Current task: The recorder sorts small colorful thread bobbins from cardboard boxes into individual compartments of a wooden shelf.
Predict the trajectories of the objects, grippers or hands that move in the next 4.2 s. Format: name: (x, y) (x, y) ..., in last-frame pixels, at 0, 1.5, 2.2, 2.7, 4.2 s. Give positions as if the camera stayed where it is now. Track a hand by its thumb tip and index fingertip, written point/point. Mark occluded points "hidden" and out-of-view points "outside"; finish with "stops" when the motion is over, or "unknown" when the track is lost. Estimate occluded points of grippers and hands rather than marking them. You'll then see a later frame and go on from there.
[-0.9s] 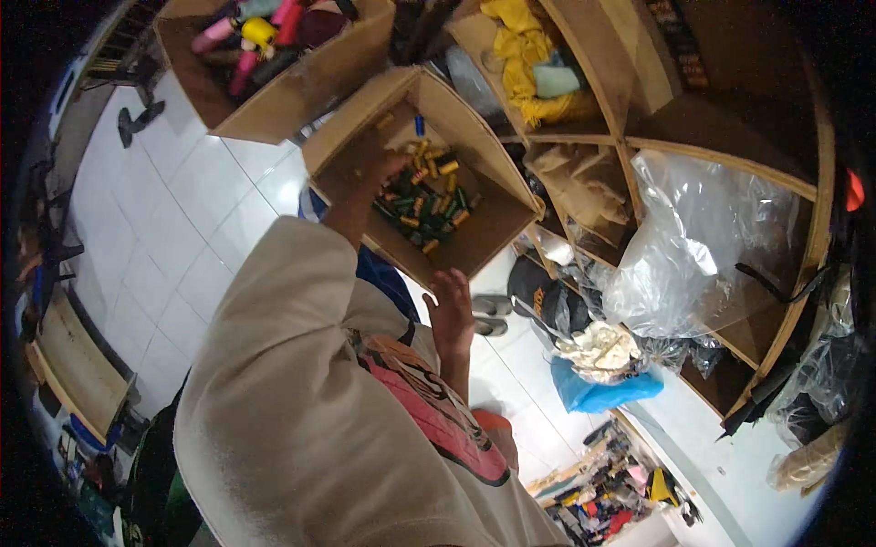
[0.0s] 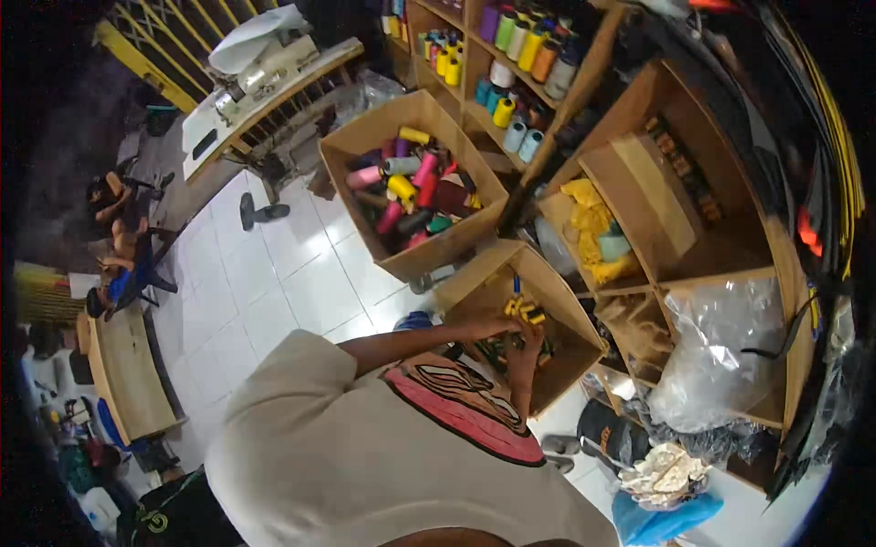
pale whitish-green thread bobbin: hidden (559, 277) (577, 298) (603, 314) hidden
green thread bobbin: hidden (530, 266) (538, 289) hidden (622, 168)
left hand: (519, 318)/(512, 326) (550, 292)/(552, 268) (557, 306)/(569, 285) (593, 236)/(601, 209) (627, 167)/(618, 156)
right hand: (507, 332)/(519, 319) (554, 304)/(570, 286) (583, 295)/(584, 296) (593, 304)/(593, 310) (692, 200)/(691, 202)

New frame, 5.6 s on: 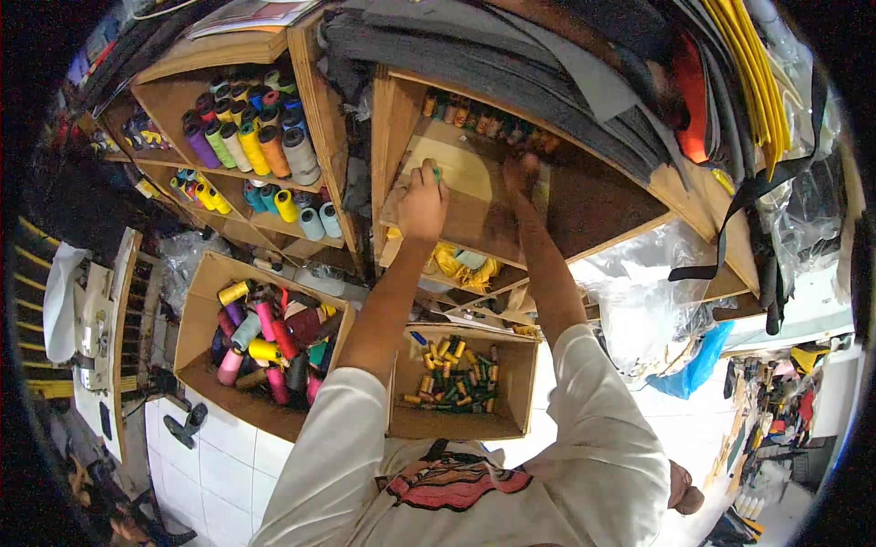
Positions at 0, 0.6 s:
right hand: (506, 149)/(511, 144) (439, 183)/(442, 168)

